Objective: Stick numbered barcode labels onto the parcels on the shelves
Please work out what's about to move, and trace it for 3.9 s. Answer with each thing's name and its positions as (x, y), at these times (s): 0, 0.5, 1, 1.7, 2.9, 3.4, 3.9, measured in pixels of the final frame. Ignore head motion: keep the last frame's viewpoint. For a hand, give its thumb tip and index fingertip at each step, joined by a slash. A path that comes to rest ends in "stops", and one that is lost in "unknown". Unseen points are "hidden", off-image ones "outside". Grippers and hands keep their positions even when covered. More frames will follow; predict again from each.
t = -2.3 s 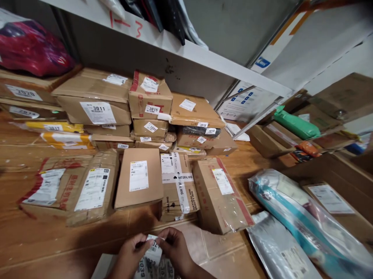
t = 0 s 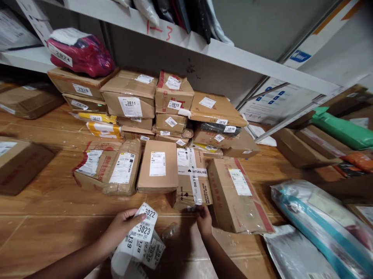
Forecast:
strip of numbered barcode labels: (139, 242) (142, 240) (146, 242) (133, 232) (100, 241) (91, 247) (98, 245)
barcode label 3022: (148, 214) (155, 211) (152, 215) (157, 193) hidden hidden hidden
barcode label 3023: (143, 230) (151, 228) (145, 224) (139, 220) (107, 224) (103, 234) (106, 236)
left hand: (147, 216)/(148, 218) (153, 214)/(156, 217) unknown
right hand: (197, 211)/(198, 208) (165, 217)/(163, 212) (154, 215)/(158, 215) (160, 191)/(163, 194) (108, 225)/(116, 223) (98, 242)/(110, 234) (104, 238)/(113, 235)

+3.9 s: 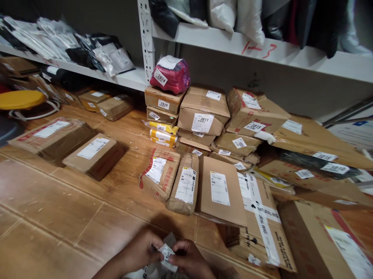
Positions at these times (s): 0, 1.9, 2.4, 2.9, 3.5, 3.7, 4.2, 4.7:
strip of numbered barcode labels: (160, 263) (154, 274) (156, 267) (174, 255) (174, 268) (173, 266) (171, 262) (169, 264)
barcode label 3024: hidden hidden hidden (190, 244) (180, 251) (178, 247) (176, 240) (173, 244)
barcode label 3034 (2-1): hidden hidden (201, 248) (182, 264) (173, 275) (172, 271) (171, 266) (168, 268)
right hand: (169, 260)/(172, 257) (192, 233)/(183, 231) (215, 231)/(213, 228) (193, 236)/(190, 234) (181, 240)/(171, 237) (182, 235)/(170, 243) (178, 246)/(174, 230) (175, 244)/(174, 245)

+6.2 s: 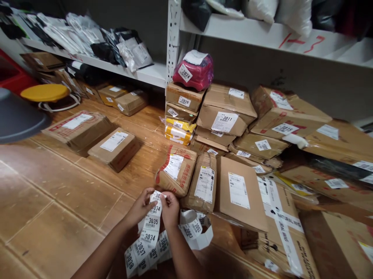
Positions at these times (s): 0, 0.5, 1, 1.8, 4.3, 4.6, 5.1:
strip of numbered barcode labels: (150, 231) (147, 231) (145, 231) (200, 243) hidden hidden hidden
barcode label 3024: (157, 197) (172, 191) (174, 191) (194, 185) hidden hidden hidden
barcode label 3034 (2-1): (154, 208) (147, 203) (144, 204) (200, 216) hidden hidden hidden
barcode label 3035 (2-1): (152, 222) (150, 218) (147, 220) (201, 248) hidden hidden hidden
left hand: (160, 201)/(157, 193) (157, 205)/(149, 208) (149, 206)/(142, 210) (207, 214)/(195, 235) unknown
right hand: (162, 194)/(161, 196) (174, 189)/(173, 192) (167, 195)/(168, 193) (205, 219)/(197, 215) unknown

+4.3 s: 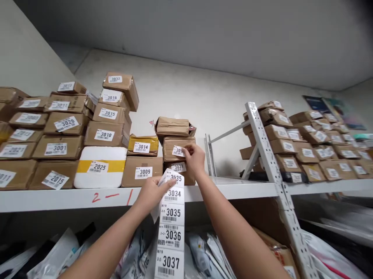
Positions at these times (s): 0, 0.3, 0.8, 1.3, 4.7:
barcode label 3035 (2-1): (174, 177) (172, 178) (172, 172) (178, 125) hidden
barcode label 3034 (2-2): (173, 195) (171, 195) (172, 189) (171, 171) hidden
barcode label 3035 (2-2): (172, 213) (169, 214) (171, 207) (173, 186) hidden
barcode label 3036: (171, 236) (166, 235) (170, 226) (173, 204) hidden
barcode label 3037: (170, 263) (163, 262) (168, 248) (174, 225) hidden
barcode label 3038: hidden hidden (165, 275) (174, 250) hidden
left hand: (177, 179)/(170, 188) (173, 180)/(166, 190) (171, 174)/(169, 183) (171, 177)/(163, 188) (145, 263)/outside
right hand: (183, 148)/(183, 148) (179, 150)/(183, 145) (171, 172)/(174, 170) (180, 125)/(180, 126) unknown

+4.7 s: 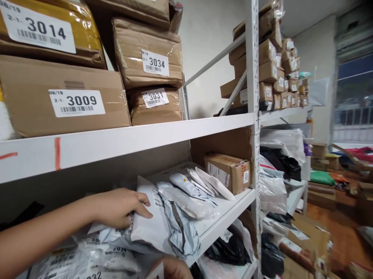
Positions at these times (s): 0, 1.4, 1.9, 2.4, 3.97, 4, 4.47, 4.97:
strip of numbered barcode labels: hidden hidden hidden (166, 227) (206, 266) (205, 262) (187, 252) (189, 259)
barcode label 3035 (2-2): hidden hidden hidden (167, 235) (203, 250) (201, 245) (182, 229) (180, 231)
barcode label 3036: hidden hidden hidden hidden (210, 276) (209, 272) (187, 251) (187, 253)
white plastic mailer: (150, 217) hidden (152, 204) stops

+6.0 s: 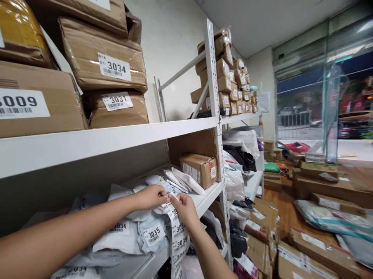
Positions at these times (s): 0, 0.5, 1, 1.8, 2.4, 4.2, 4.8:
strip of numbered barcode labels: (179, 239) (186, 248) (202, 228) (178, 201) (189, 208) (184, 194) (181, 201)
barcode label 3037: (183, 234) (175, 220) (198, 220) (169, 193) (170, 197) (165, 197) hidden
barcode label 3038: (178, 229) (183, 233) (208, 239) (178, 198) (188, 208) (182, 192) (175, 191)
glossy white padded mailer: (154, 200) (154, 200) (171, 204) (165, 197) stops
pale blue mailer with yellow sticker: (160, 183) (160, 183) (160, 183) (160, 183) (171, 189) (171, 181) (163, 180)
left hand: (170, 200)/(164, 204) (166, 201)/(163, 203) (166, 200)/(160, 187) (169, 184)/(166, 192) (169, 186)/(165, 190) (172, 188)/(171, 192) (174, 187)/(171, 192)
right hand: (168, 194)/(179, 205) (171, 205)/(178, 216) (202, 222)/(207, 228) (173, 184)/(177, 195) (190, 205)/(196, 210) (186, 185)/(187, 197) (180, 182)/(183, 194)

